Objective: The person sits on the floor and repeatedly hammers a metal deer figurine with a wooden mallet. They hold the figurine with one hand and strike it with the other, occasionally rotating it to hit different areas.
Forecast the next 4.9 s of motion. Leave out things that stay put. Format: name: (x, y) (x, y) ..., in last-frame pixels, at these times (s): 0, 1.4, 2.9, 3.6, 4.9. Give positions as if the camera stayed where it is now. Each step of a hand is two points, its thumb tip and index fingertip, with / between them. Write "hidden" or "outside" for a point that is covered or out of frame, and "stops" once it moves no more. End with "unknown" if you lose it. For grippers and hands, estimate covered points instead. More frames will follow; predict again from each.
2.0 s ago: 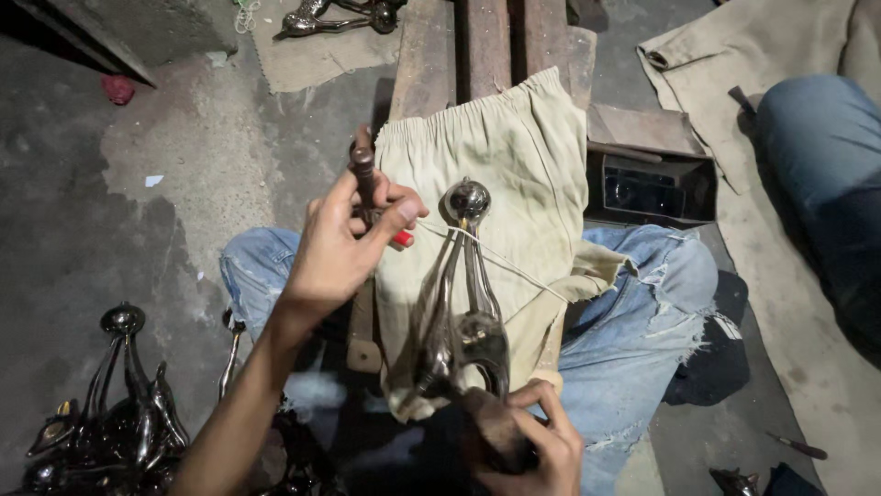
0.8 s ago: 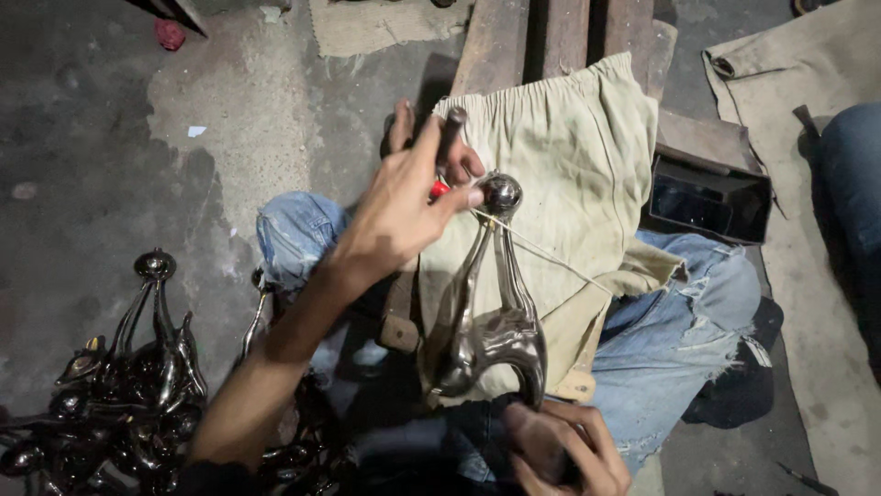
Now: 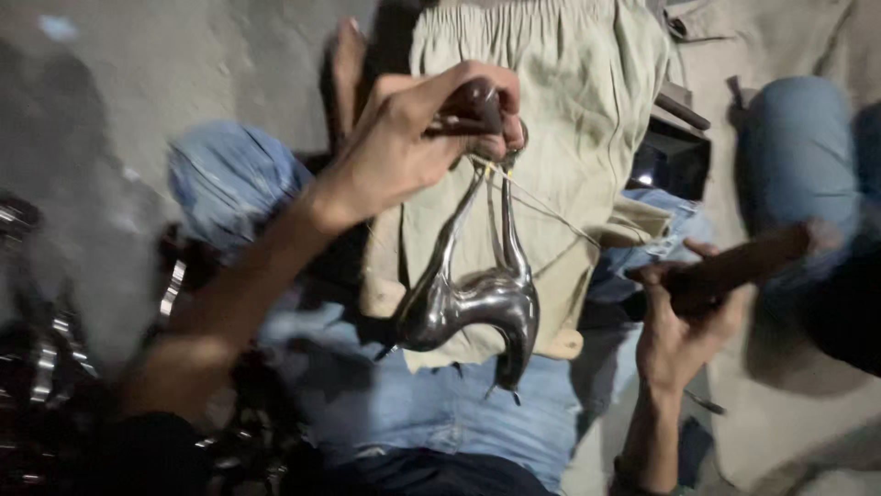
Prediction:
shiny metal deer figurine: (475, 282) (465, 292) (459, 287) (463, 285) (424, 258)
wooden stick mallet: (736, 265) (597, 149) (719, 136) (585, 185) (442, 363)
small metal chisel: (480, 110) hidden (470, 130) hidden (327, 69)
left hand: (505, 133)/(512, 98) (478, 177)/(494, 123) (479, 151)/(489, 136) (473, 145)/(496, 129) (376, 109)/(345, 66)
right hand: (655, 272)/(695, 252) (688, 178)/(675, 77) (703, 145)/(760, 53) (670, 223)/(662, 147) (445, 412)/(471, 352)

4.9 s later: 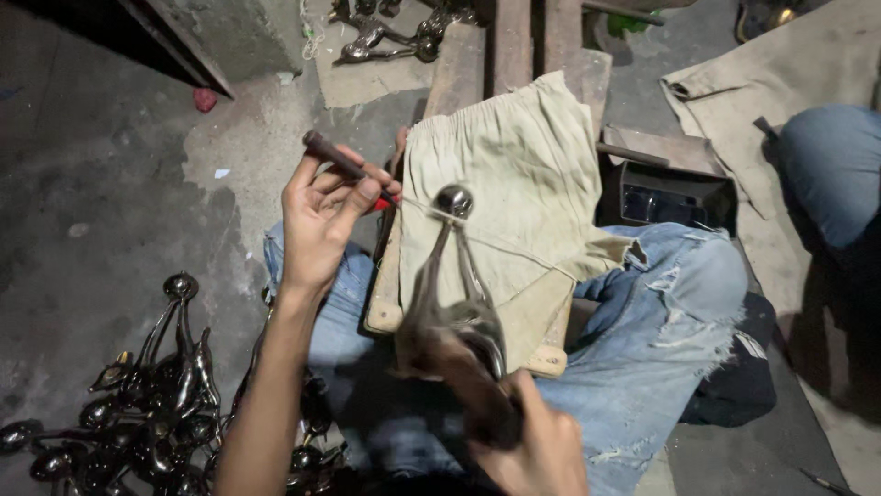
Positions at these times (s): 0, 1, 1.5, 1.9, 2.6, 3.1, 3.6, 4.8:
shiny metal deer figurine: (454, 296) (470, 350) (511, 329) (524, 301) (521, 291) (498, 218) (524, 273) (508, 224)
wooden stick mallet: (475, 389) (478, 454) (530, 467) (499, 378) (665, 400) (481, 378) (584, 272) (545, 321)
small metal chisel: (347, 164) (555, 155) (595, 164) (613, 116) (420, 171) (422, 262) (393, 268) (405, 133)
left hand: (377, 181)/(359, 161) (559, 180)/(559, 147) (595, 188)/(604, 155) (617, 144)/(621, 110) (436, 180)/(436, 181) (453, 265)/(442, 261) (416, 275)/(408, 262) (424, 152)/(420, 137)
right hand: (479, 435)/(502, 379) (477, 438)/(483, 422) (480, 425)/(481, 412) (458, 392)/(472, 366) (588, 369)/(613, 341) (520, 316)/(517, 263) (560, 312)/(594, 247) (565, 336)/(523, 258)

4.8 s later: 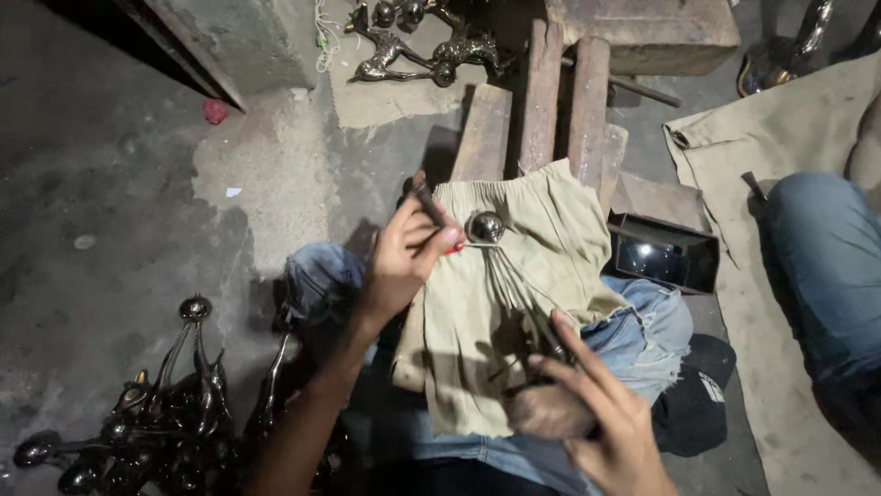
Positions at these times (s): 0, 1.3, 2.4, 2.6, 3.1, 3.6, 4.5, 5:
shiny metal deer figurine: (526, 317) (512, 335) (514, 334) (513, 331) stops
wooden stick mallet: (553, 412) (618, 186) (671, 205) (621, 207) (598, 178) (592, 134) (598, 165) (615, 176)
small metal chisel: (434, 211) (525, 183) (507, 177) (517, 176) (521, 181) (494, 183) (505, 188) (486, 181)
left hand: (451, 231)/(446, 213) (499, 206)/(523, 165) (485, 201)/(497, 171) (493, 195)/(508, 156) (499, 202)/(511, 167) (478, 204)/(484, 176) (492, 204)/(503, 176) (476, 198)/(479, 182)
right hand: (567, 421)/(539, 357) (609, 232)/(646, 195) (624, 252)/(651, 227) (624, 253)/(645, 208) (628, 227)/(622, 151) (627, 196)/(611, 126) (641, 218)/(622, 148) (629, 237)/(635, 157)

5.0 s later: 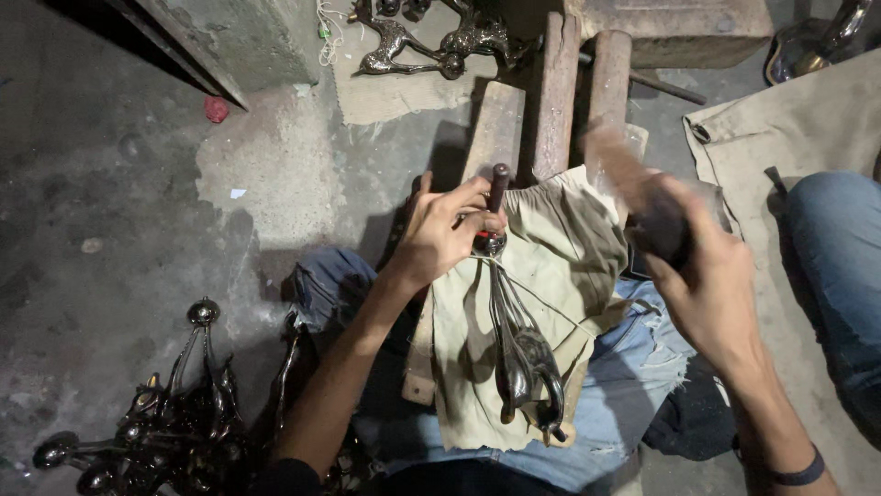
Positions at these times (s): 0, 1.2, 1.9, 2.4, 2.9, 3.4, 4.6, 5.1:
shiny metal deer figurine: (520, 349) (521, 344) (520, 345) (515, 351) (515, 395) (501, 409) (518, 428) (518, 429)
wooden stick mallet: (636, 196) (623, 126) (502, 81) (566, 328) (549, 348) (544, 427) (590, 335) (593, 323)
small metal chisel: (497, 194) (492, 201) (462, 207) (441, 256) (521, 256) (479, 320) (489, 327) (497, 292)
left hand: (486, 212)/(490, 196) (481, 214)/(486, 210) (471, 216)/(473, 216) (480, 265)/(455, 253) (545, 273)/(541, 254) (508, 333)/(508, 321) (472, 344)/(498, 315) (514, 316)/(507, 308)
right hand: (649, 258)/(659, 177) (617, 191)/(615, 103) (607, 129)/(544, 61) (549, 365)/(551, 317) (529, 388)/(541, 327) (542, 468)/(544, 397) (558, 360)/(577, 344) (566, 354)/(575, 337)

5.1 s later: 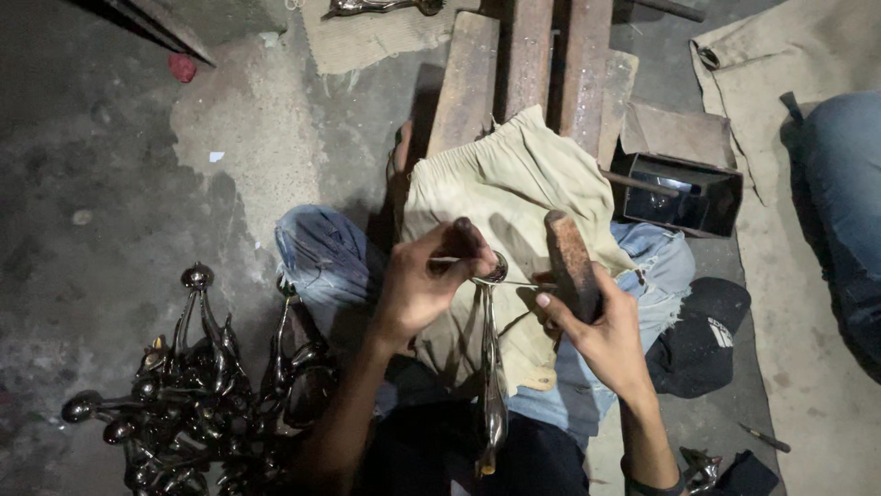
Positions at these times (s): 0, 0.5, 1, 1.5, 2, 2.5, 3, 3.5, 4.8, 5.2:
shiny metal deer figurine: (491, 372) (491, 372) (479, 364) (468, 338) (459, 356) (464, 373) (461, 408) (477, 394) (487, 402) (479, 411)
wooden stick mallet: (573, 266) (565, 247) (541, 234) (605, 239) (481, 346) (466, 374) (512, 374) (525, 384) (540, 391) (604, 354)
small metal chisel: (469, 238) (491, 254) (399, 237) (308, 221) (378, 287) (379, 328) (396, 369) (435, 247) (452, 325) (471, 274)
left hand: (487, 262)/(481, 254) (492, 259)/(495, 259) (485, 260)/(496, 250) (288, 232)/(301, 220) (397, 299)/(392, 276) (405, 342)/(389, 308) (431, 380)/(412, 358) (428, 276)/(433, 238) (453, 358)/(464, 321) (485, 300)/(487, 272)
right hand: (544, 298)/(554, 281) (588, 266)/(594, 215) (606, 234)/(572, 191) (609, 274)/(611, 202) (485, 378)/(482, 322) (465, 413)/(479, 364) (461, 435)/(473, 364) (484, 435)/(484, 368) (506, 434)/(491, 375) (556, 368)/(564, 343)

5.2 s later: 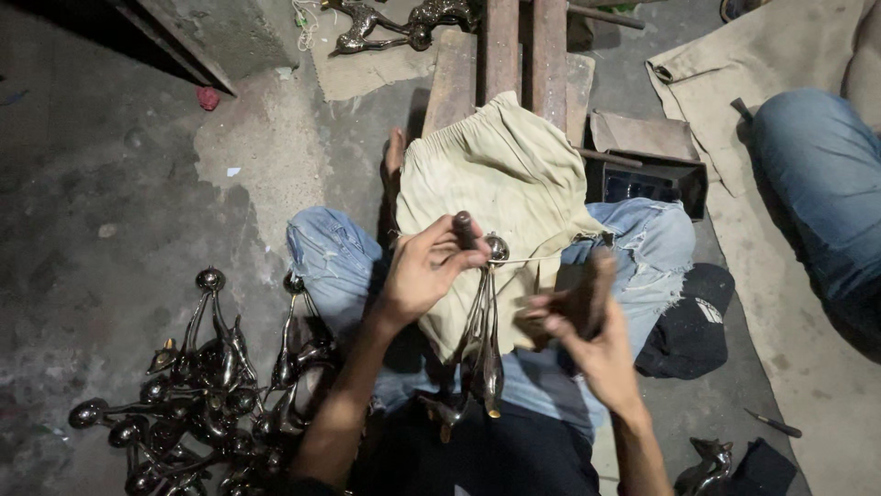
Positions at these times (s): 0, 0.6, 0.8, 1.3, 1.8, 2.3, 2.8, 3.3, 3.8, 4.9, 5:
shiny metal deer figurine: (479, 351) (465, 340) (466, 337) (467, 337) (470, 333) (468, 334) (467, 340) (464, 337) stops
wooden stick mallet: (592, 303) (592, 242) (513, 226) (514, 245) (519, 232) (630, 242) (504, 228) (498, 233) (593, 190) (504, 196) (520, 180)
small metal chisel: (465, 233) (468, 224) (438, 246) (445, 266) (447, 248) (473, 227) (454, 230) (442, 216) (468, 223) (485, 226) (490, 219)
left hand: (479, 255)/(479, 231) (488, 245)/(482, 221) (467, 259)/(455, 246) (471, 275)/(455, 260) (471, 257)/(459, 245) (480, 238)/(486, 225) (467, 241)/(466, 235) (459, 230)/(459, 208) (479, 230)/(483, 224) (488, 237)/(488, 234) (492, 237)/(493, 229)
right hand: (549, 320)/(554, 299) (548, 269)/(572, 243) (497, 265)/(524, 235) (510, 270)/(524, 241) (513, 262)/(531, 243) (593, 258)/(614, 246) (499, 257)/(517, 220) (505, 258)/(515, 229) (552, 227)/(566, 201) (571, 211)/(522, 151) (568, 222)/(531, 147)

